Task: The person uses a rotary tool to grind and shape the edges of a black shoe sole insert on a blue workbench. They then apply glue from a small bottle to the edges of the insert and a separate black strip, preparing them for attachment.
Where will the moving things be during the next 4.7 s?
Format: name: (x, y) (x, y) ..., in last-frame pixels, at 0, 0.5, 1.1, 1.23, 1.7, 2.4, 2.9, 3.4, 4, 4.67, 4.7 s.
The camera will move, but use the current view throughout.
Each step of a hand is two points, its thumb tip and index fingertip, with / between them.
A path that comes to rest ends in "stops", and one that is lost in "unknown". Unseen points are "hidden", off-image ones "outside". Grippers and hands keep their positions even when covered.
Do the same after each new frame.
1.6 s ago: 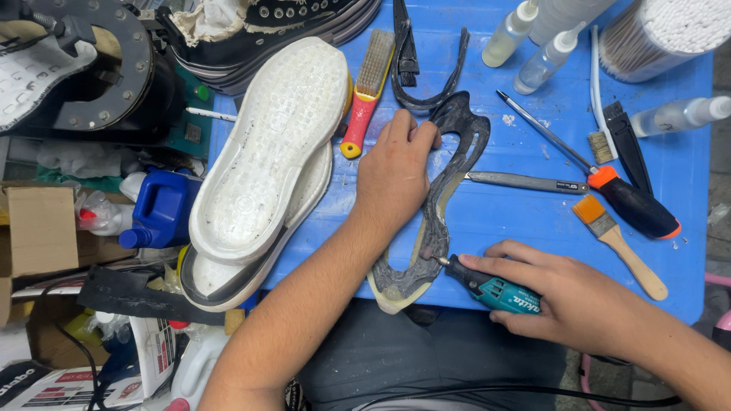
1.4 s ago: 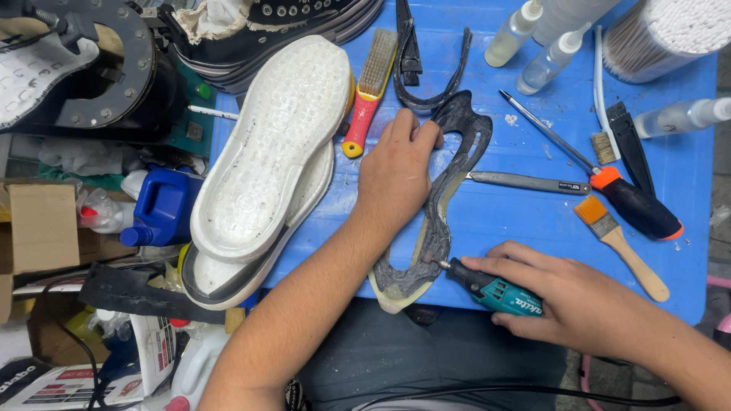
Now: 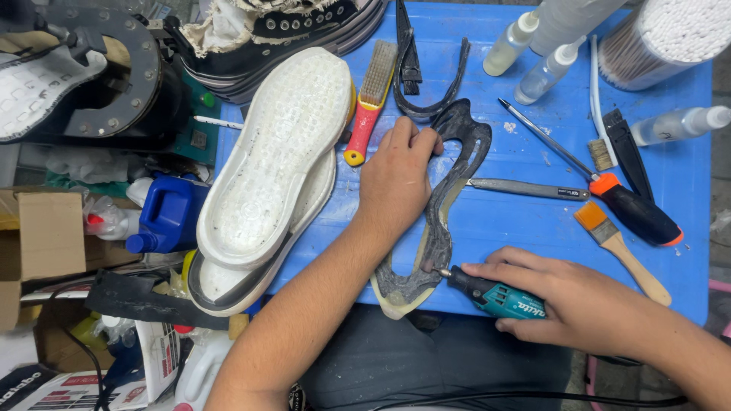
teal and black rotary tool: (525, 308) (524, 300) (526, 294) (523, 297) (526, 294) (547, 296) (558, 283) (561, 280) (563, 282) (541, 259) (539, 259)
right hand: (502, 331)/(459, 267) (503, 322)/(460, 256) (499, 312)/(467, 247) (500, 319)/(462, 256) (501, 313)/(465, 246) (521, 318)/(484, 249) (558, 299)/(518, 231) (557, 299)/(521, 233) (557, 299)/(522, 231) (535, 242)/(524, 173) (534, 240)/(525, 170)

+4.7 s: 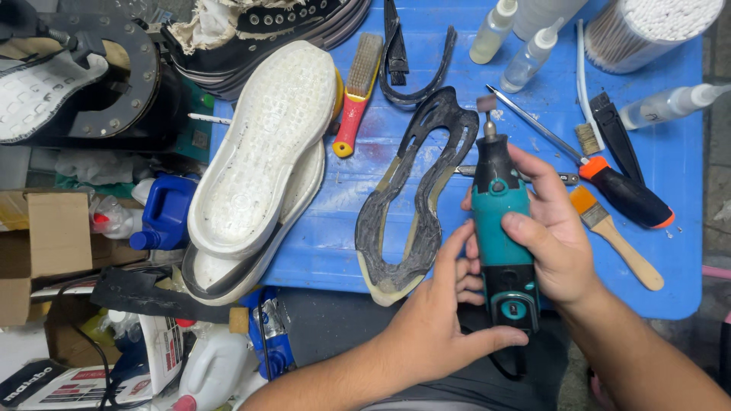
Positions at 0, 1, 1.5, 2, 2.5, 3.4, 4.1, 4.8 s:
teal and black rotary tool: (504, 225) (106, 373) outside (135, 361) (152, 357) (101, 377) stops
black cut-out shoe sole insert: (412, 194) (412, 194) (412, 194) (412, 194) (412, 194) (360, 192) (422, 184) (376, 164)
left hand: (520, 341)/(472, 221) outside/(115, 351) (194, 408)/outside (189, 345)/(134, 360) (216, 340)/(156, 348) (350, 197)/(350, 177) (466, 241)/(417, 115) (461, 292)/(396, 170)
right hand: (511, 218)/(505, 154) (393, 245)/(381, 213) (337, 229)/(327, 212) (269, 326)/(243, 317) (234, 353)/(226, 341) (390, 229)/(400, 167) (438, 189)/(382, 162) (416, 181)/(374, 145)

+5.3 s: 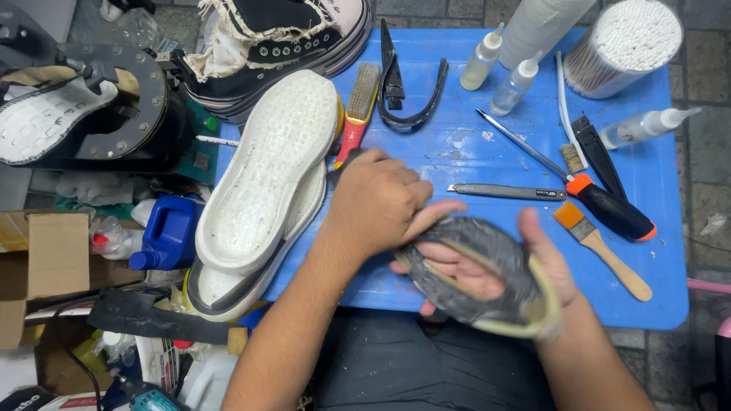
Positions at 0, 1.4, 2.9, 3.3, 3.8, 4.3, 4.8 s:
black cut-out shoe sole insert: (445, 245) (443, 243) (434, 289) (475, 255) (463, 205) (456, 238) (456, 264)
left hand: (455, 201)/(411, 204) (413, 197)/(404, 210) (495, 145)/(472, 80) (464, 217)/(464, 179) (463, 245)/(452, 181) (443, 237)/(440, 238) (444, 189)/(433, 190)
right hand: (532, 204)/(424, 221) (470, 237)/(462, 185) (479, 231)/(445, 204) (513, 195)/(486, 205) (476, 238)/(466, 231) (494, 218)/(488, 202) (472, 204)/(466, 178)

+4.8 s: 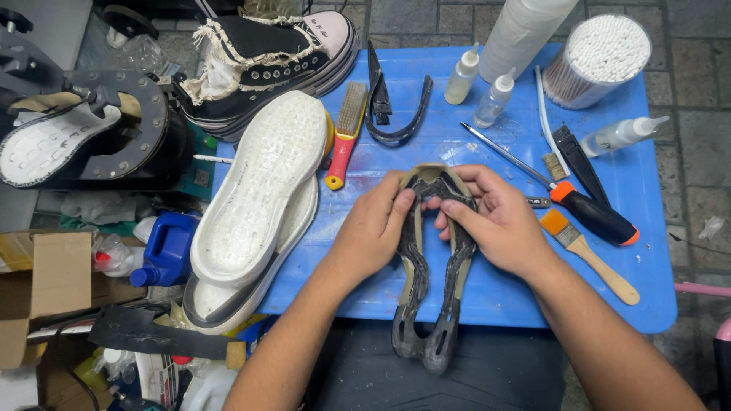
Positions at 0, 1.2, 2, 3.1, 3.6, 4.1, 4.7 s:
black cut-out shoe sole insert: (432, 263) (414, 207) (415, 249) stops
left hand: (419, 191)/(411, 193) (384, 137)/(399, 120) (365, 83)/(378, 71) (348, 110)/(378, 115) (372, 89)/(409, 70) (433, 176)/(450, 121) (505, 224)/(464, 195)
right hand: (448, 205)/(442, 180) (471, 189)/(493, 142) (327, 338)/(311, 286) (314, 335)/(287, 290) (389, 157)/(368, 126) (468, 85)/(373, 90) (365, 155)/(353, 146)

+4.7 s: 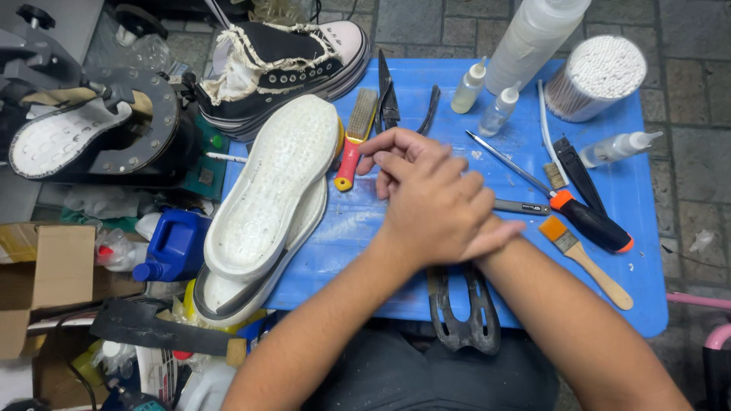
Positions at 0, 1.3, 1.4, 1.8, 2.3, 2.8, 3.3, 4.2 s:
black cut-out shoe sole insert: (457, 257) (443, 246) (430, 241) (411, 227) (405, 222) (405, 226) stops
small labeled clear glue bottle: (614, 148) (611, 146) (616, 141) (476, 171) (465, 181) (465, 179) (469, 179) (477, 184)
left hand: (513, 231)/(473, 202) (409, 170)/(407, 175) (405, 152)/(409, 164) (399, 142)/(411, 156) (404, 145)/(407, 163) (405, 148)/(405, 166) (406, 150)/(404, 169) (405, 149)/(401, 171)
right hand: (375, 159)/(363, 150) (595, 158)/(620, 145) (593, 156)/(619, 143) (470, 192)/(467, 156) (462, 201)/(460, 169) (462, 197)/(459, 167) (466, 195)/(461, 165) (480, 201)/(467, 175)

